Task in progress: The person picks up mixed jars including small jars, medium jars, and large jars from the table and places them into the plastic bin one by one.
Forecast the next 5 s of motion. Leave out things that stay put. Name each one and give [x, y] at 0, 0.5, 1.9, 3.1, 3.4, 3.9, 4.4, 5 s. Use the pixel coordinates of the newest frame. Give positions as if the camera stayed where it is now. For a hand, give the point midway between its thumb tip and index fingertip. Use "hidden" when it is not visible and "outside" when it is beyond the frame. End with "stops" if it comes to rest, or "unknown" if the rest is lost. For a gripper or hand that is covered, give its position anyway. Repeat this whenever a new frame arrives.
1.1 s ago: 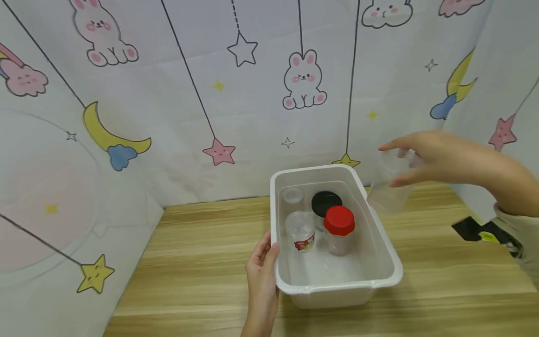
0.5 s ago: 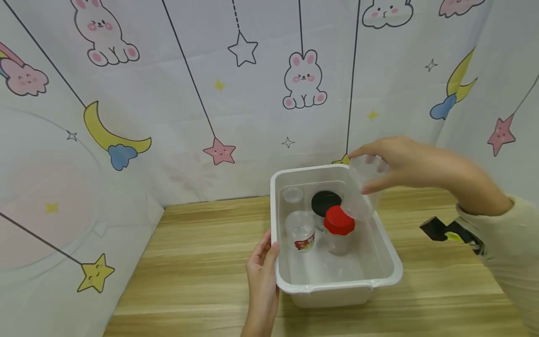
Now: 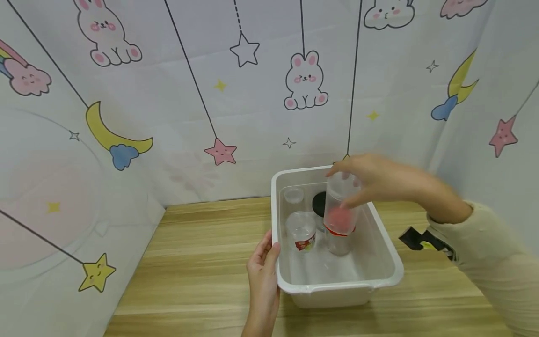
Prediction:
tall clear plastic jar: [342, 202] [323, 218] [313, 233] [306, 245] [305, 247] [304, 251] [303, 253] [303, 256]
right hand: [327, 193] [311, 210] [301, 225] [296, 238] [295, 240] [293, 246] [291, 248] [291, 251]

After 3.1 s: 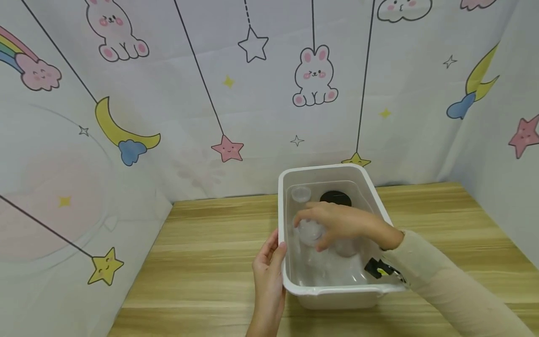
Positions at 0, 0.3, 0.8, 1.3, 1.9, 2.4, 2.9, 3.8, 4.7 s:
tall clear plastic jar: [313, 245] [312, 248] [311, 251] [310, 254] [310, 257] stops
right hand: [302, 238] [301, 241] [299, 246] [298, 248] [298, 251] [300, 254] [300, 255] [299, 258] [296, 251]

